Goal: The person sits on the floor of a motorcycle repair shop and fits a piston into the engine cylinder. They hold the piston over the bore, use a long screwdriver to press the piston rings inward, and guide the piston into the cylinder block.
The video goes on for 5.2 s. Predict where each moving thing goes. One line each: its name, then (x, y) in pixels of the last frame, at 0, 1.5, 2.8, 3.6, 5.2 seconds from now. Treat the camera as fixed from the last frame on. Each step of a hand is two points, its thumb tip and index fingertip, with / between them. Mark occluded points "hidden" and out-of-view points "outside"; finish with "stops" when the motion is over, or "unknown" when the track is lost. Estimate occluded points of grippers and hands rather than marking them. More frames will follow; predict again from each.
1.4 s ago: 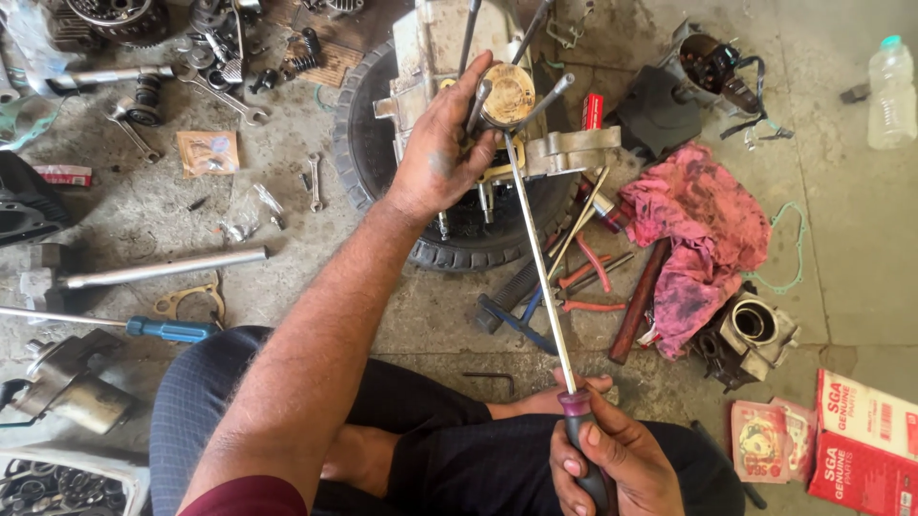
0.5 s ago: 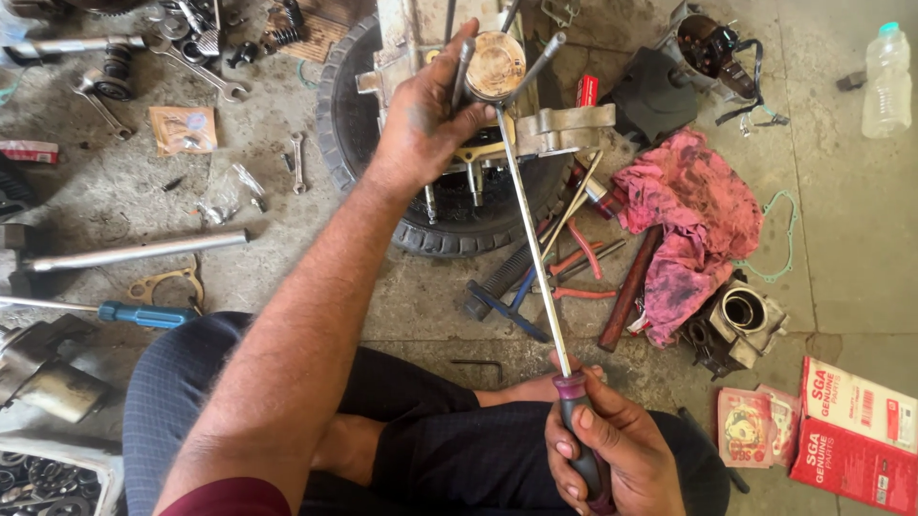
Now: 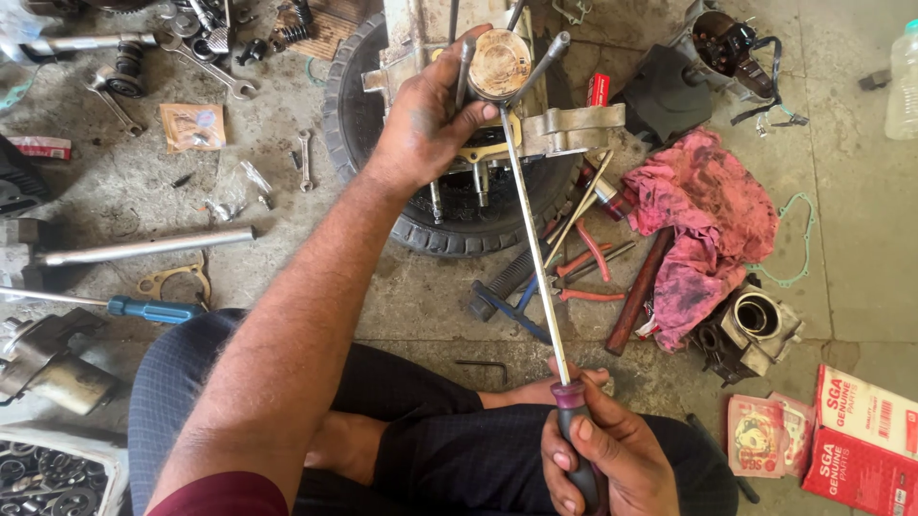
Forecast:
long screwdriver with purple and black handle: (549, 312) (555, 310) (573, 317) (574, 318) hidden
metal engine crankcase with long studs: (466, 97) (466, 97) (466, 97) (466, 97) (486, 101)
round metal piston: (498, 64) (497, 70) (509, 81) (519, 85) (494, 69)
left hand: (496, 113)/(490, 30) (493, 113)/(485, 37) (506, 123)/(487, 43) (507, 124)/(491, 70) (494, 111)/(484, 35)
right hand: (582, 425)/(550, 364) (577, 421)/(560, 363) (607, 451)/(593, 377) (613, 469)/(622, 379) unknown

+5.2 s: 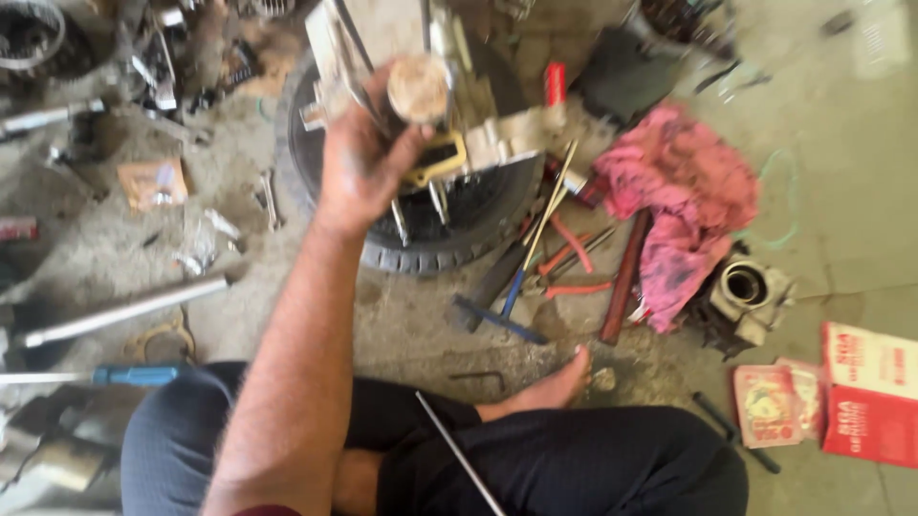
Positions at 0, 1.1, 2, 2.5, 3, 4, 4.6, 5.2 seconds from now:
long screwdriver with purple and black handle: hidden (437, 401) (437, 401) (437, 401) (595, 377) (500, 207) (517, 173) (528, 163)
metal engine crankcase with long studs: (416, 122) (401, 23) (356, 143) (360, 157) (371, 145) stops
round metal piston: (417, 89) outside (295, 46) (308, 44) (312, 38) (305, 44) (297, 37) (298, 34)
left hand: (426, 130)/(401, 58) (348, 2)/outside (310, 78)/(291, 33) (328, 77)/(287, 15) (328, 70)/(292, 12) (322, 74)/(284, 18) (317, 69)/(280, 12) (314, 65)/(281, 10)

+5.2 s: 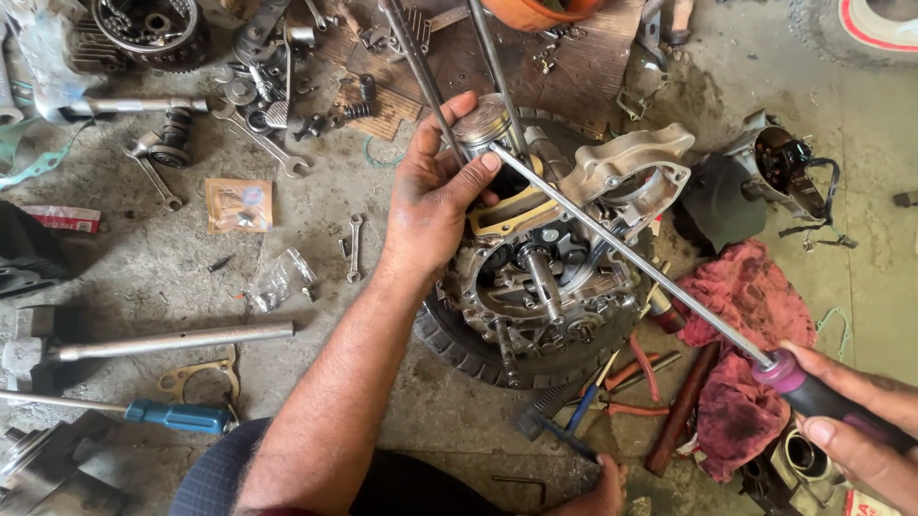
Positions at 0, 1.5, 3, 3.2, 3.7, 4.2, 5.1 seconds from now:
long screwdriver with purple and black handle: (696, 307) (690, 317) (728, 369) (726, 376) (694, 405) (579, 444) (490, 475)
round metal piston: (483, 126) (484, 130) (514, 142) (516, 142) (520, 143) stops
left hand: (493, 160)/(471, 99) (495, 166)/(462, 103) (519, 178)/(492, 117) (520, 178)/(494, 119) (525, 178)/(503, 122) stops
right hand: (821, 434)/(803, 365) (827, 433)/(829, 368) outside/(898, 453) outside/(917, 460) outside unknown

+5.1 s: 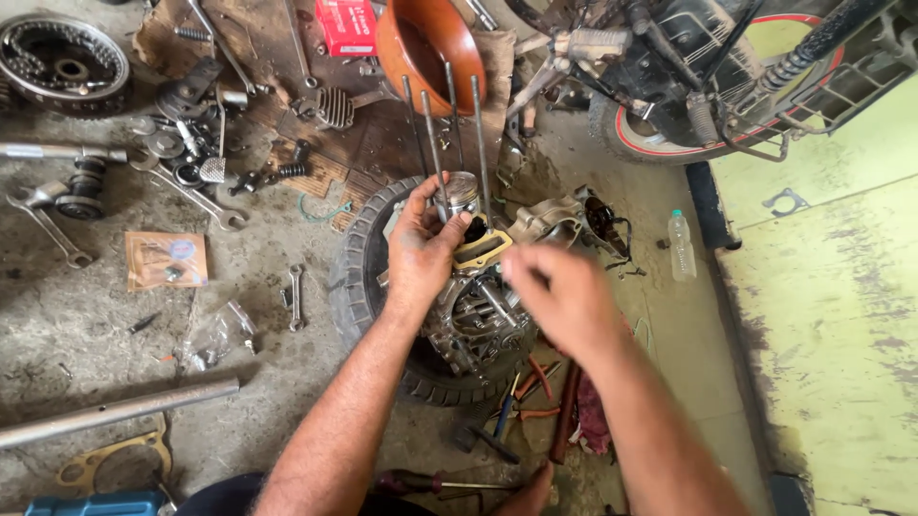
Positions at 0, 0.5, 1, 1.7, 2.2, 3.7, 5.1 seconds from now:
right hand: (502, 275)/(506, 278) (486, 228)/(479, 211) (488, 231)/(481, 210) (477, 224)/(488, 214) (476, 221)/(490, 207) (495, 229)/(503, 219) unknown

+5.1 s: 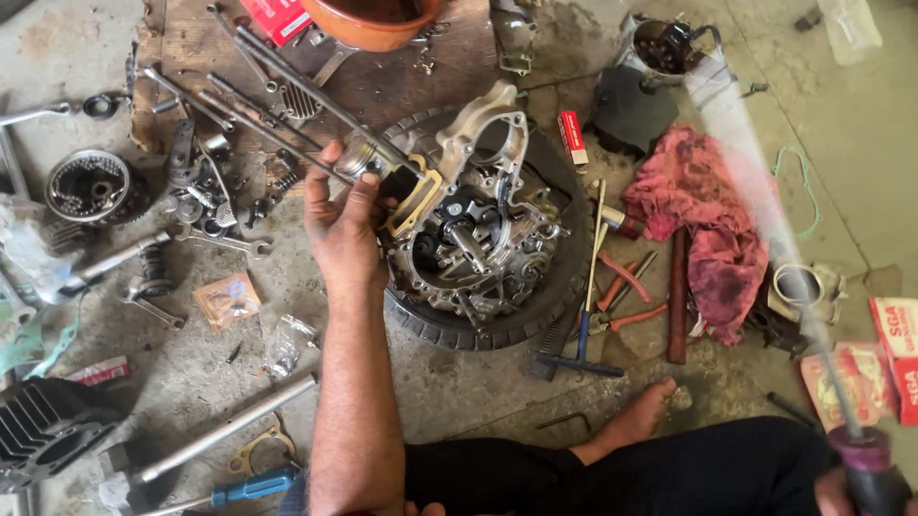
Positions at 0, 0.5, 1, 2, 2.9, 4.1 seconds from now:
long screwdriver with purple and black handle: hidden (568, 302) (528, 273) (534, 249) (539, 240) (528, 237)

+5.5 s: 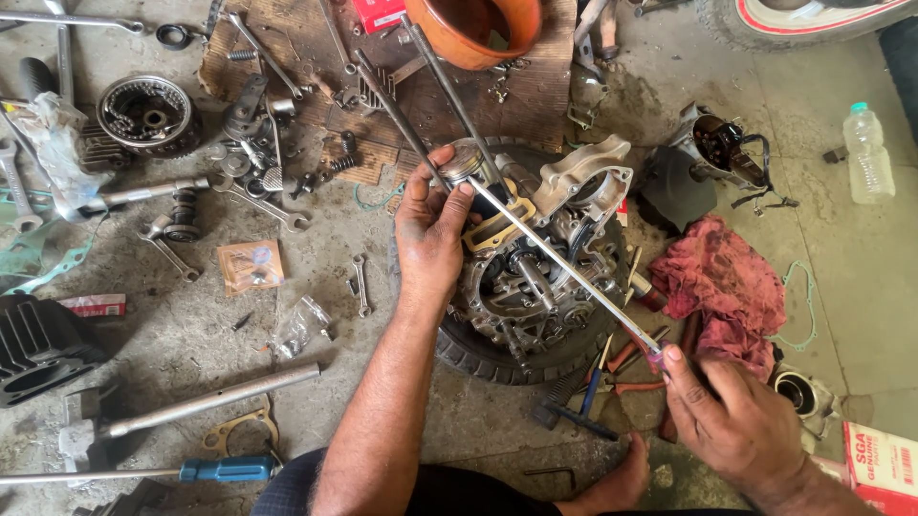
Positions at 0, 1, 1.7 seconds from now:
long screwdriver with purple and black handle: (610, 305) (585, 320) (650, 344)
right hand: (670, 385)/(665, 345) (630, 418)/(642, 371) (727, 464)/(735, 399)

